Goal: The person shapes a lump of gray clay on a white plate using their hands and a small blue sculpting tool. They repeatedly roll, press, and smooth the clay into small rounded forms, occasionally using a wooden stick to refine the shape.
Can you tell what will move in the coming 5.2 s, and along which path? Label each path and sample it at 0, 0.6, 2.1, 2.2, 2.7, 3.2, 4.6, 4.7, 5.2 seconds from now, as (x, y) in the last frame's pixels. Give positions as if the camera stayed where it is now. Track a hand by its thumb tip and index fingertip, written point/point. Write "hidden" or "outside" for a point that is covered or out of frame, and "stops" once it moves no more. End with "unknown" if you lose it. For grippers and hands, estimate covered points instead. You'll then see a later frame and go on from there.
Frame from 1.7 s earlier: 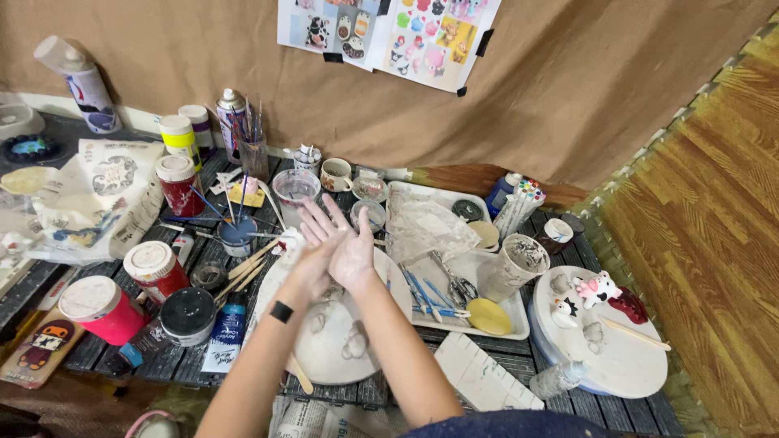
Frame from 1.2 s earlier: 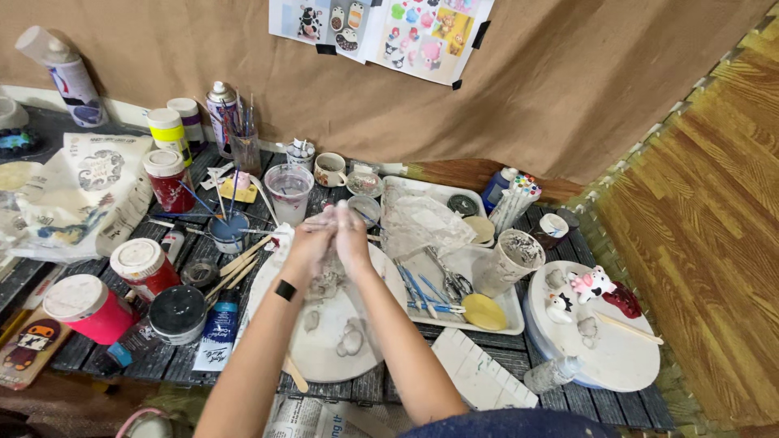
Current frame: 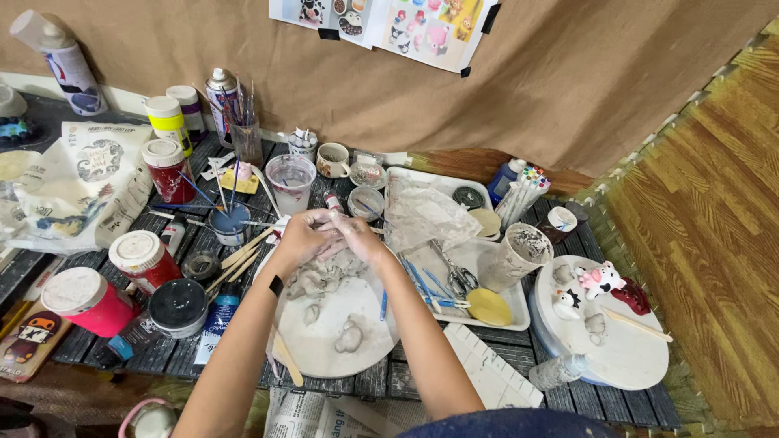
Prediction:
hand-sized piece of gray clay: (329, 229) (339, 239) (341, 253) (340, 251) (327, 255) (347, 245) stops
left hand: (335, 235)/(340, 219) (342, 236)/(335, 219) (342, 252)/(332, 257) (341, 253)/(331, 255) (344, 265)/(339, 240) (353, 262)/(358, 248) (312, 229)/(345, 230) (314, 229)/(345, 232) (335, 243)/(341, 244)
right hand: (336, 214)/(321, 227) (342, 213)/(335, 242) (342, 235)/(350, 248) (341, 236)/(347, 238) (347, 263)/(354, 217) (352, 249)/(357, 190) (341, 243)/(339, 224) (339, 242)/(341, 227) (342, 249)/(354, 240)

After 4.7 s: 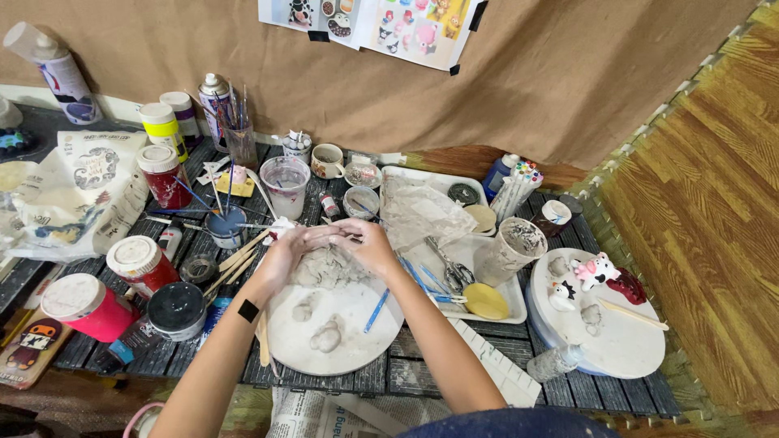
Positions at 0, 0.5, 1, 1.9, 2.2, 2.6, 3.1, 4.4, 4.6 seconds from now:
hand-sized piece of gray clay: (331, 238) (335, 242) (327, 238) (334, 252) (338, 251) (334, 243) (301, 244) (327, 251) (313, 247)
left hand: (306, 229)/(337, 231) (327, 242)/(334, 243) (312, 237)/(317, 237) (335, 245)/(322, 238) (338, 243)/(326, 255) (334, 235)/(323, 227) (300, 217)/(304, 237) (342, 265)/(320, 216) (339, 251)/(334, 229)
right hand: (332, 241)/(333, 226) (335, 248)/(347, 239) (339, 243)/(342, 238) (337, 240)/(346, 250) (337, 241)/(352, 254) (343, 233)/(348, 219) (420, 213)/(409, 241) (365, 221)/(368, 189) (441, 220)/(395, 222)

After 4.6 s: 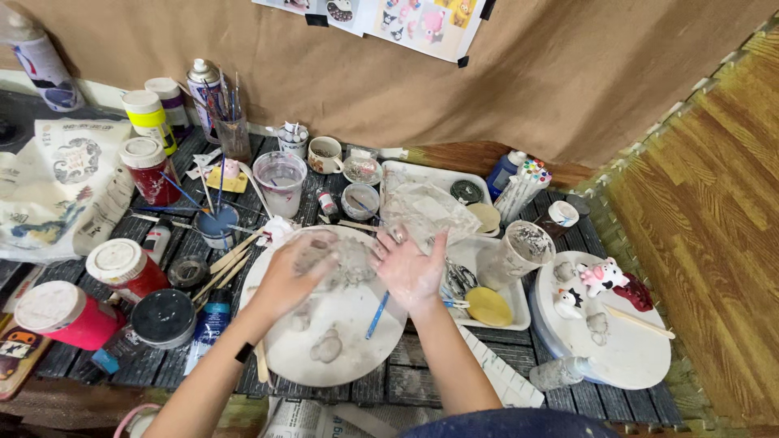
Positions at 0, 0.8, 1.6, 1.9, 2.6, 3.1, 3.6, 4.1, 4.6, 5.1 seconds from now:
hand-sized piece of gray clay: (310, 258) (345, 249) (362, 243) (357, 238) (351, 253) (345, 259) (338, 259) (346, 261) (339, 257) hidden
small gray clay ball: (299, 321) (299, 321) (299, 321) (299, 321) (299, 321) (299, 321) (299, 321) (299, 321) (285, 315) (286, 310)
left hand: (339, 262)/(333, 237) (342, 266)/(358, 245) (302, 246)/(305, 241) (281, 226)/(283, 235) (285, 221)/(282, 241) (299, 224)/(294, 241) (296, 224)/(298, 239) (300, 243)/(305, 237) (288, 331)/(299, 302) (298, 319)/(288, 297)
right hand: (448, 228)/(399, 231) (367, 234)/(341, 233) (353, 236)/(350, 236) (350, 235)/(348, 233) (340, 246)/(341, 236) (329, 253)/(331, 249) (323, 258)/(323, 246) (338, 252)/(335, 242) (333, 256)/(336, 244) (314, 282)/(303, 251)

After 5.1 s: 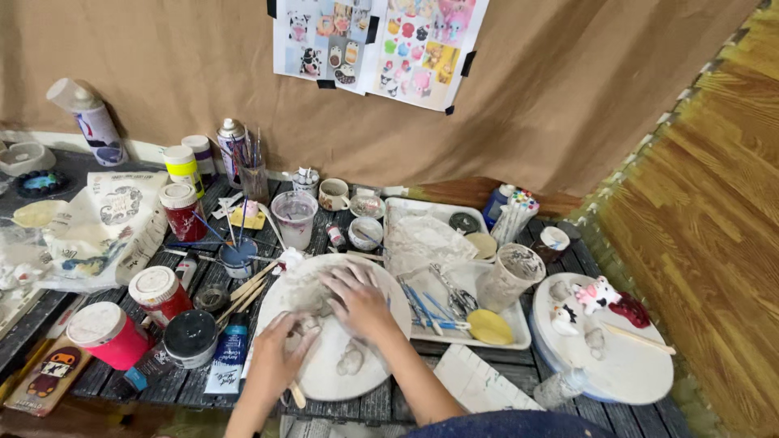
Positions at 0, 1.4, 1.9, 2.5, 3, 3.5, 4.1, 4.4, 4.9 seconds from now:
hand-sized piece of gray clay: hidden hidden hidden (399, 332) (413, 358) hidden hidden hidden hidden
flat wooden sculpting stick: (297, 394) (297, 394) (297, 394) (258, 344) (280, 334) stops
left hand: (314, 333)/(306, 313) (321, 380)/(313, 350) (284, 368)/(276, 347) (264, 353)/(248, 335) (279, 343)/(270, 326) (281, 377)/(306, 337) (308, 371)/(318, 322) (258, 375)/(291, 322) (256, 395)/(291, 341)
right hand: (329, 302)/(320, 273) (395, 328)/(385, 326) (397, 335)/(404, 317) (393, 324)/(399, 309) (398, 348)/(399, 350) (298, 401)/(331, 347) (315, 388)/(319, 332) (285, 402)/(292, 372) (269, 409)/(295, 346)

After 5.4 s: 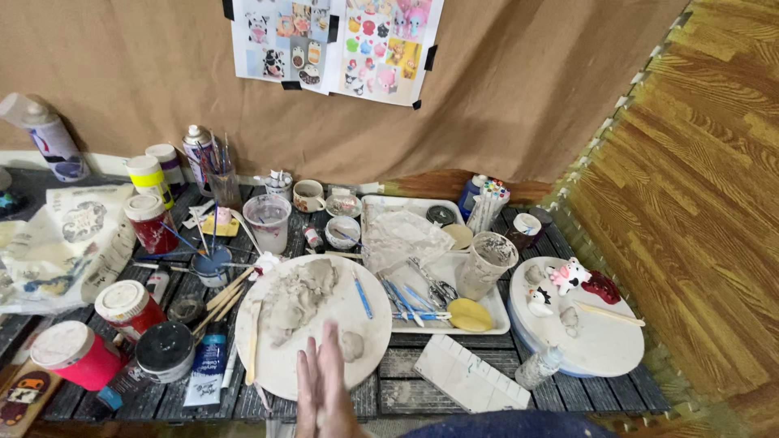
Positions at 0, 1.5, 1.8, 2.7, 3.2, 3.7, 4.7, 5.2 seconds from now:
left hand: (286, 386)/(289, 335) (329, 394)/(319, 369) (336, 394)/(328, 373) (330, 385)/(309, 371) (321, 391)/(300, 378) (307, 397)/(291, 382) (313, 397)/(308, 373) (312, 404)/(295, 385)
right hand: (318, 385)/(331, 330) (333, 392)/(333, 369) (392, 358)/(394, 343) (355, 384)/(352, 368) (331, 391)/(322, 371) (316, 387)/(319, 371) (318, 386)/(320, 361) (331, 393)/(331, 380)

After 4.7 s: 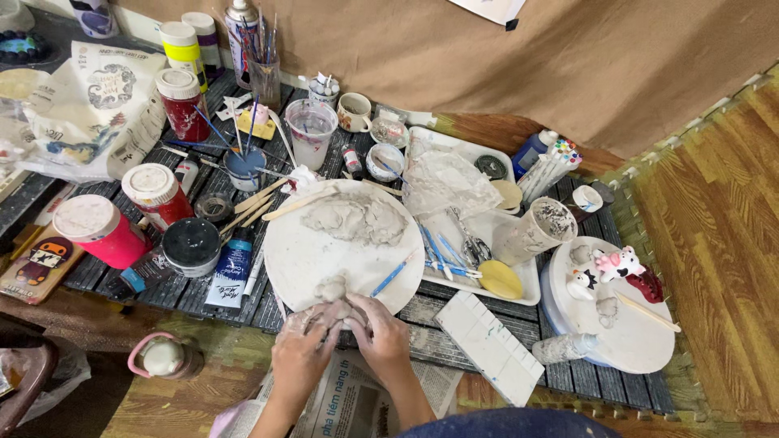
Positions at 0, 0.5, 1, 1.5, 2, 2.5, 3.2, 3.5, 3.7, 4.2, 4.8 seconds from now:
hand-sized piece of gray clay: (340, 311) (350, 316) (347, 335) (346, 342) (350, 340) (354, 334) (353, 344) (347, 345) (355, 340) (361, 338) (351, 333)
left hand: (339, 326)/(338, 303) (340, 334)/(324, 313) (344, 348)/(342, 327) (343, 353)/(342, 325) (349, 349)/(321, 314) (352, 341)/(343, 327) (358, 352)/(360, 327) (363, 350)/(355, 327) (365, 348)/(354, 322) (367, 357)/(353, 322) (353, 349)/(340, 308)
right hand: (346, 317)/(352, 294) (357, 325)/(359, 313) (353, 343)/(354, 322) (356, 341)/(353, 324) (352, 349)/(353, 328) (361, 341)/(361, 314) (361, 337)/(357, 321) (363, 340)/(353, 323) (365, 339)/(359, 326) (364, 336)/(362, 322) (356, 341)/(357, 318)

